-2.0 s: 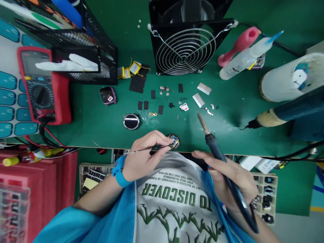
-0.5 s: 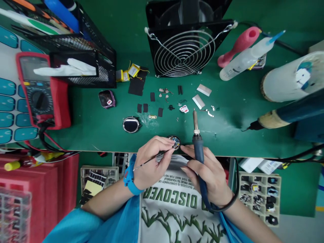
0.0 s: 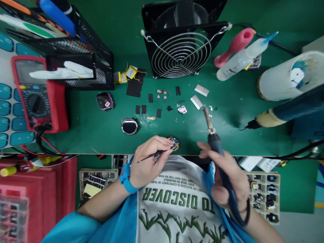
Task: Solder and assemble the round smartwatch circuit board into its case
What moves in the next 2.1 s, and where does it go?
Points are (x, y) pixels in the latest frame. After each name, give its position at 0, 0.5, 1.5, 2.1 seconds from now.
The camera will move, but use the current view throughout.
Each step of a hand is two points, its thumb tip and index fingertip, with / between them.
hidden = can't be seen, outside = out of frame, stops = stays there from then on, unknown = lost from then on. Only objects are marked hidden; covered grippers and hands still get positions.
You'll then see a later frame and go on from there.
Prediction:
dark blue soldering iron: (221, 162) (238, 182) (235, 183) (238, 183)
right hand: (212, 189)/(204, 155) (223, 183)/(219, 177) (216, 174)/(210, 168) (219, 175)/(211, 170)

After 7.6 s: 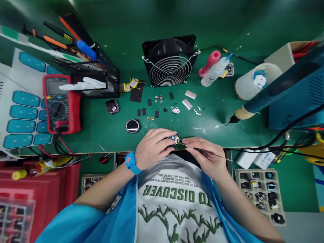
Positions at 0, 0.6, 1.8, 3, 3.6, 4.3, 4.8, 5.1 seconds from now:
black tweezers: (207, 151) (205, 155) (203, 156) (202, 161) (198, 169) (205, 155) stops
left hand: (174, 148)/(174, 145) (173, 146)/(173, 146) (174, 145)/(174, 144) (173, 144)/(180, 140) stops
right hand: (187, 150)/(184, 149) (186, 149)/(181, 149) (186, 149)/(180, 149) (186, 153)/(183, 151) (187, 157)/(181, 154) (187, 150)/(182, 149) stops

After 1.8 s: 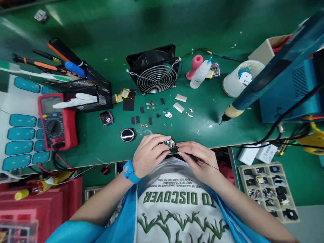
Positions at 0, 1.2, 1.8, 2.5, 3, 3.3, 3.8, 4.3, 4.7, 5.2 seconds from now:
black tweezers: (197, 159) (197, 164) (195, 172) (200, 158) (199, 158) (199, 157) (222, 161) (216, 176) (216, 178) (215, 171)
round smartwatch case with circuit board: (170, 143) (170, 142) (170, 144) (170, 144) (170, 143) (169, 143) (173, 163) (184, 174) (183, 176) (183, 171)
left hand: (169, 150)/(170, 149) (169, 149)/(175, 144) (170, 150)/(174, 145) (170, 149)/(173, 146) (169, 149)/(174, 146) (169, 151)/(173, 146) (177, 174)/(172, 172) (185, 191)/(186, 184) (184, 191)/(187, 185) (186, 181)/(190, 177)
right hand: (180, 153)/(174, 154) (181, 157)/(177, 156) (182, 161)/(176, 159) (183, 154)/(177, 153) (182, 154)/(176, 153) (182, 152)/(177, 152) (211, 161)/(202, 174) (205, 182)/(199, 190) (203, 184)/(202, 193) (201, 172)/(197, 182)

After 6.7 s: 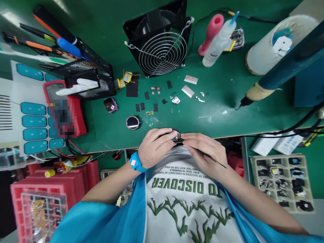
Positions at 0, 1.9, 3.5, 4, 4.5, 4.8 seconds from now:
black tweezers: (205, 155) (216, 131) (250, 133) (311, 169) (268, 167) (263, 172)
round smartwatch case with circuit board: (177, 138) (171, 137) hidden (221, 165) (200, 155) (199, 155)
right hand: (187, 148)/(180, 148) (199, 130)/(198, 130) (239, 153)/(211, 134) (271, 173)/(264, 165) (232, 163)/(236, 162) (225, 165)/(230, 166)

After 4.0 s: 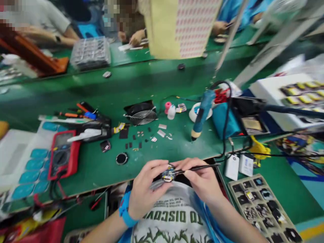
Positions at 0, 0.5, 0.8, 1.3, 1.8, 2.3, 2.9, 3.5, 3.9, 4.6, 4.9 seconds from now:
black tweezers: (196, 168) (188, 172) (187, 175) (184, 173) (184, 170) (185, 171) (183, 169) (183, 168) (182, 165) (173, 163) (171, 162)
round smartwatch case with circuit board: (169, 174) (163, 172) (162, 173) (163, 176) (164, 174) (164, 174) (163, 171) (164, 171) (162, 171) (156, 167) (156, 167)
left hand: (170, 181)/(168, 167) (168, 182)/(158, 186) (168, 183)/(162, 183) (168, 186)/(166, 180) (168, 184)/(166, 178) (169, 184)/(165, 176) (168, 181)/(164, 173) (168, 180)/(165, 173) (166, 178)/(164, 172) (157, 175)/(156, 169) (157, 175)/(156, 169)
right hand: (185, 173)/(184, 171) (178, 175)/(176, 172) (177, 178)/(174, 175) (176, 175)/(175, 174) (176, 173)/(175, 172) (176, 175)/(176, 172) (173, 172)/(173, 169) (173, 169)/(173, 167) (172, 166)/(172, 165) (163, 165)/(164, 164) (161, 163)/(164, 163)

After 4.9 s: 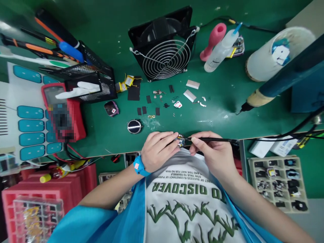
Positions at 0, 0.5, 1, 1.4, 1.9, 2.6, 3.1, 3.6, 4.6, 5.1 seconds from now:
black tweezers: (209, 139) (205, 137) (206, 137) (205, 137) (205, 136) (201, 139) (202, 139) (206, 139) (221, 122) (221, 122)
round smartwatch case with circuit board: (180, 140) (180, 140) (180, 140) (179, 140) (181, 140) (180, 141) (180, 141) (180, 141) (178, 144) (188, 170)
left hand: (180, 149)/(179, 143) (180, 149)/(179, 143) (180, 149)/(179, 143) (181, 149)/(179, 143) (180, 149)/(179, 143) (181, 149)/(178, 144) (181, 149)/(179, 144) (181, 148)/(180, 142) (180, 149)/(182, 137) (193, 197)/(194, 160)
right hand: (192, 139)/(193, 139) (190, 138)/(192, 138) (191, 137)/(192, 138) (191, 138)/(191, 138) (191, 138)/(192, 137) (192, 140)/(193, 139) (191, 141)/(191, 140) (192, 140)/(191, 140) (201, 133)/(205, 137) (196, 167)/(198, 178)

